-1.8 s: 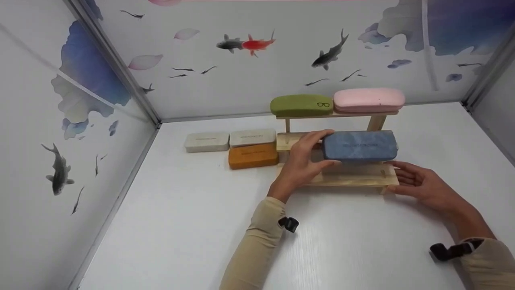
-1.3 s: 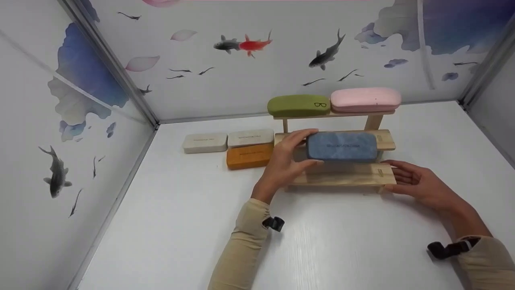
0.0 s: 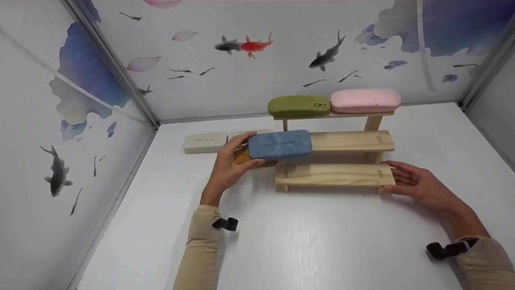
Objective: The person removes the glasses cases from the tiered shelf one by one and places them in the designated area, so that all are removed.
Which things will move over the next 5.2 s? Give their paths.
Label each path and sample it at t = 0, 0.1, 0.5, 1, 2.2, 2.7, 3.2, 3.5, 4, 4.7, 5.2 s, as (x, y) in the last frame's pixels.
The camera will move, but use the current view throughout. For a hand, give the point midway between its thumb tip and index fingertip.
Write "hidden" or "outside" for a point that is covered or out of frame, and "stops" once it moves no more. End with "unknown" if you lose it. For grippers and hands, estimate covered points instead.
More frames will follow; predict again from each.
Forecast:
blue glasses case: (280, 144) (275, 144) (256, 140) (237, 146) (200, 165) (200, 163) stops
left hand: (263, 148) (259, 148) (241, 146) (222, 151) (189, 171) (185, 168) (187, 165) (188, 164) (188, 155) (227, 138) (248, 133)

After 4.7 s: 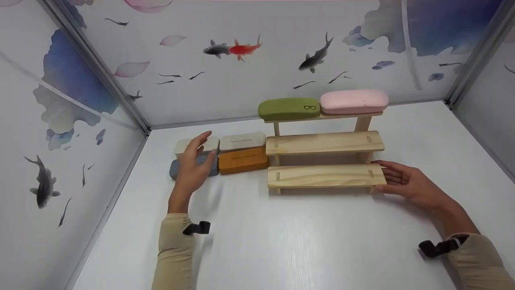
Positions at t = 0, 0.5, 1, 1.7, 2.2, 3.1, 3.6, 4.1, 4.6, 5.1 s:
olive green glasses case: (289, 109) (289, 109) (289, 109) (290, 109) (289, 109) (289, 109) (287, 111) (280, 117) (272, 123) (259, 129)
left hand: (218, 143) (239, 137) (260, 119) (272, 110) (272, 112) (272, 114) (271, 118) (264, 125) (257, 132) (244, 139)

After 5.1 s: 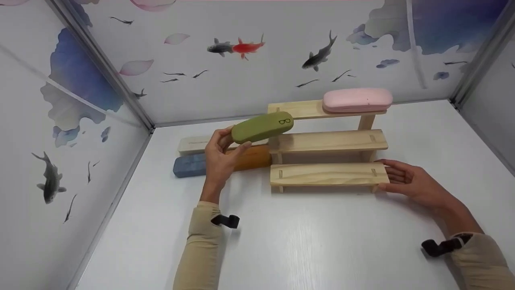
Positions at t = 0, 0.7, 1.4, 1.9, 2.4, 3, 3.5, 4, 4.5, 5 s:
olive green glasses case: (262, 127) (239, 141) (238, 161) (242, 175) (245, 179) (246, 180) (245, 179) (245, 178) stops
left hand: (247, 137) (226, 149) (225, 164) (231, 174) (234, 181) (235, 184) (234, 182) (234, 179) (232, 169) (246, 160)

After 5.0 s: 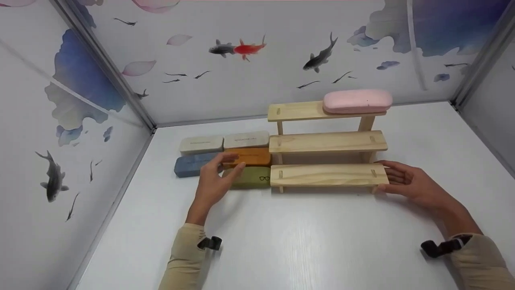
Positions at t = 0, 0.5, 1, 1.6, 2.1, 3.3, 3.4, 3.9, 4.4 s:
left hand: (247, 161) (270, 149) (295, 127) (314, 110) (326, 107) (338, 102) stops

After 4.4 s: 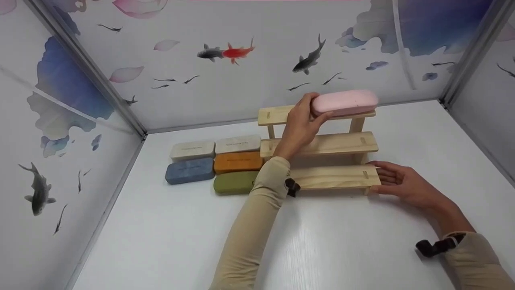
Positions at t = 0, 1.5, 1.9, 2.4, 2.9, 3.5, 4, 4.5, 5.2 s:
pink glasses case: (344, 103) (314, 122) (294, 135) (267, 143) (253, 149) (238, 156) (225, 164) (213, 169) (194, 180)
left hand: (329, 106) (297, 127) (277, 137) (251, 146) (238, 153) (222, 160) (212, 167) (200, 172) (181, 183)

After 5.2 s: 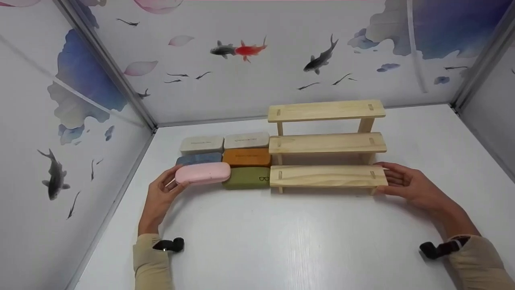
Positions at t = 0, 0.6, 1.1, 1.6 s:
pink glasses case: (203, 173) (193, 180) stops
left hand: (190, 175) (182, 181) (184, 186) (185, 181)

